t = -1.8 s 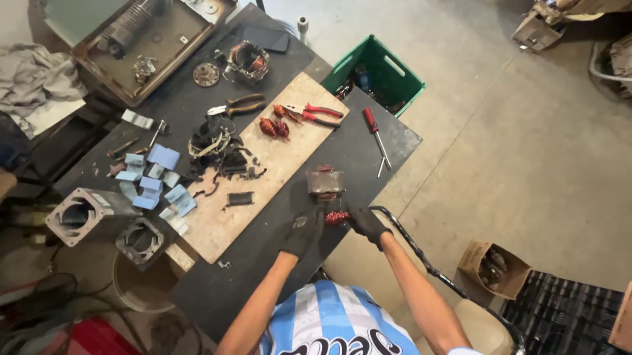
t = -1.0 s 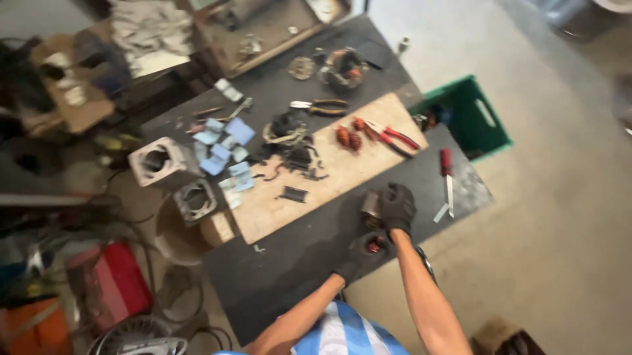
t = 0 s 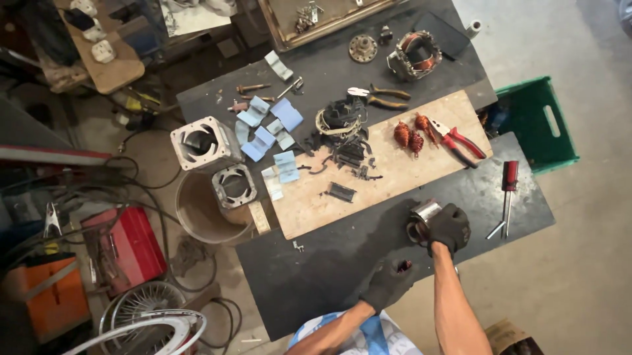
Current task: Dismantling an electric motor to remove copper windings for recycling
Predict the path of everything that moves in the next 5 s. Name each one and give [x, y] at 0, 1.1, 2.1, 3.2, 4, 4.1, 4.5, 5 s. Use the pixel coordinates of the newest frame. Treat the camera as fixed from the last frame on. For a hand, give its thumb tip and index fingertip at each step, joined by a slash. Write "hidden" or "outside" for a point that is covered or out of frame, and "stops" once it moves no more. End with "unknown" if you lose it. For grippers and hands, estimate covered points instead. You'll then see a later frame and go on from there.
yellow-handled wire cutters: [379, 96] [367, 99] [408, 302] [402, 284] [373, 264] [369, 257] [374, 266] [369, 256]
plump dark red copper wire bundle: [404, 266] [371, 268] [375, 273] [372, 253] [339, 266] [338, 268] [359, 288] [380, 283]
left hand: [414, 266]/[404, 279] [372, 248]/[378, 257] [379, 265]/[378, 259] [379, 247]/[376, 254] [334, 253]/[350, 250] [333, 251]/[349, 248] [363, 283]/[360, 271] [406, 313]/[405, 304]
right hand: [455, 208]/[442, 215] [378, 109]/[384, 91] [400, 321]/[402, 306] [397, 308]/[397, 299] [369, 283]/[385, 265] [366, 275]/[383, 255] [378, 286]/[364, 265] [358, 307]/[363, 311]

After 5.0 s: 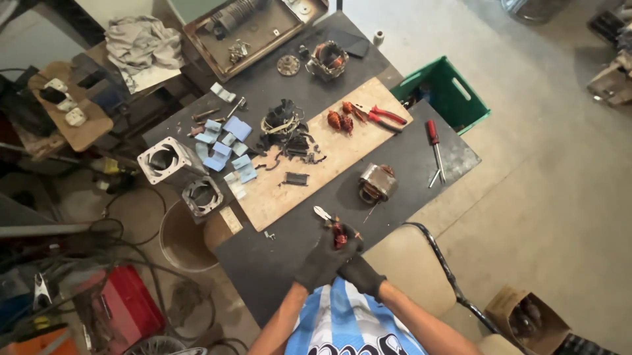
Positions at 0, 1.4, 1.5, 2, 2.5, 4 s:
plump dark red copper wire bundle: [339, 235] [281, 263] [279, 260] [283, 249] [382, 226] outside
bunch of short copper wire bundles: [344, 117] [341, 118] [346, 113] [383, 136] [391, 228] outside
left hand: [355, 240]/[355, 237] [285, 249]/[277, 250] [258, 248]/[283, 244] [279, 233]/[280, 232] [387, 233]/[379, 208] outside
right hand: [333, 271]/[338, 273] [337, 121]/[338, 112] [338, 117]/[343, 107] [401, 123]/[375, 111] [400, 215]/[382, 211] outside

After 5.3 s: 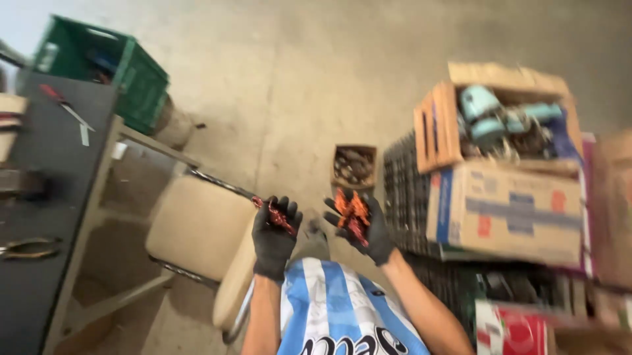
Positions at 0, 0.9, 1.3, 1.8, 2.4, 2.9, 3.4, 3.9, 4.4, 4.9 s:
plump dark red copper wire bundle: [276, 216] [243, 112] [205, 35] [181, 9] outside [92, 17] [51, 49] [18, 122] outside outside
bunch of short copper wire bundles: [353, 214] [253, 76] [227, 1] [188, 3] [137, 2] outside [60, 17] outside outside outside
left hand: [263, 205]/[275, 197] [252, 99]/[248, 101] [211, 13]/[206, 21] outside/[187, 15] outside [78, 17]/[88, 14] [50, 36]/[53, 40] [0, 126]/[1, 127] outside outside
right hand: [364, 194]/[344, 189] [242, 50]/[228, 66] outside outside/[166, 4] outside/[120, 9] outside/[80, 9] [39, 18]/[45, 27] outside outside outside

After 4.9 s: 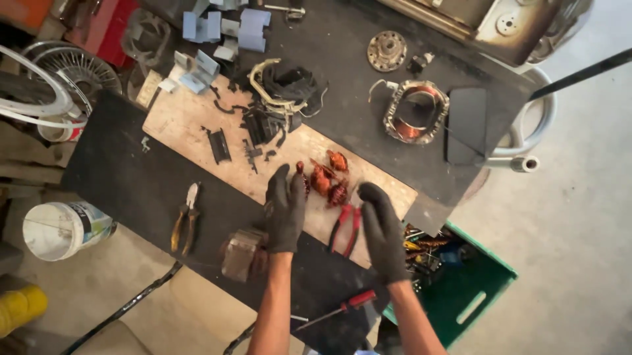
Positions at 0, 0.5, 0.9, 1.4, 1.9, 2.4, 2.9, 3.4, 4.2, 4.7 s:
golden copper wire bundles: hidden hidden hidden hidden hidden hidden [390, 261] [438, 260] [425, 265] [432, 274]
long dark red copper wire bundle: hidden hidden hidden hidden hidden hidden [450, 260] [455, 275] [447, 280] [428, 288]
long orange copper wire bundle: hidden hidden hidden hidden hidden [431, 261] [432, 260] [438, 260] [428, 267] [413, 269]
left hand: [301, 189]/[293, 178] [345, 165]/[327, 149] [426, 272]/[422, 250] [394, 261]/[380, 257] [386, 237]/[389, 232] [385, 254]/[373, 258] [408, 257]/[388, 256] [450, 269]/[455, 257] [425, 249]/[423, 247] [434, 264]/[424, 258]
right hand: [366, 204]/[366, 184] [440, 287]/[440, 280] [412, 258]/[413, 260] [407, 253]/[408, 258] [417, 242]/[415, 247] [424, 248]/[423, 256] [428, 259]/[428, 254] [451, 251]/[441, 251] [434, 268]/[425, 257] [425, 271]/[414, 263]

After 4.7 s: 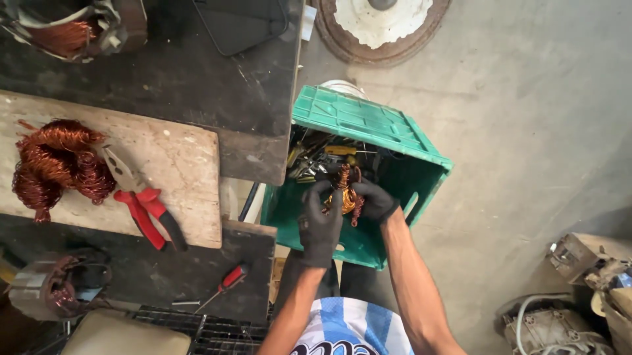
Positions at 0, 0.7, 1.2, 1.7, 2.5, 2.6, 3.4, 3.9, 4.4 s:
golden copper wire bundles: [341, 200] [334, 233] [182, 200] outside outside stops
long dark red copper wire bundle: [357, 202] [358, 256] [226, 235] [19, 121] outside [7, 67] outside stops
long orange copper wire bundle: [345, 178] [350, 201] [216, 161] outside outside stops
left hand: [336, 190]/[327, 183] [356, 242]/[329, 216] [164, 231]/[158, 202] outside outside [7, 105]/outside outside [213, 234]/[153, 222] [200, 228]/[159, 212]
right hand: [350, 184]/[339, 175] [371, 186]/[342, 179] [184, 217]/[189, 183] outside [6, 138]/outside [45, 163]/[35, 112] [354, 179]/[355, 163] [336, 163]/[343, 155] [307, 156]/[308, 142]

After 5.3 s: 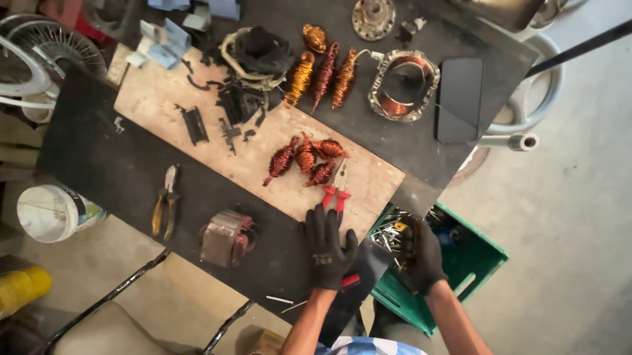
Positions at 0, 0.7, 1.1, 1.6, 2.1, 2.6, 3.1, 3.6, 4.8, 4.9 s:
long orange copper wire bundle: [344, 79] [344, 79] [344, 79] [348, 67] [347, 77] [356, 72] stops
thin golden copper wire twist: [407, 242] [320, 82] [320, 82] [320, 82] [307, 105] stops
right hand: [408, 218]/[408, 233] [343, 136]/[364, 104] [344, 146]/[346, 140] [305, 98]/[356, 64] [317, 96]/[352, 67] [338, 105]/[365, 73] [342, 107]/[355, 79] [342, 104]/[354, 78] [335, 102]/[333, 98] [333, 102]/[334, 95]

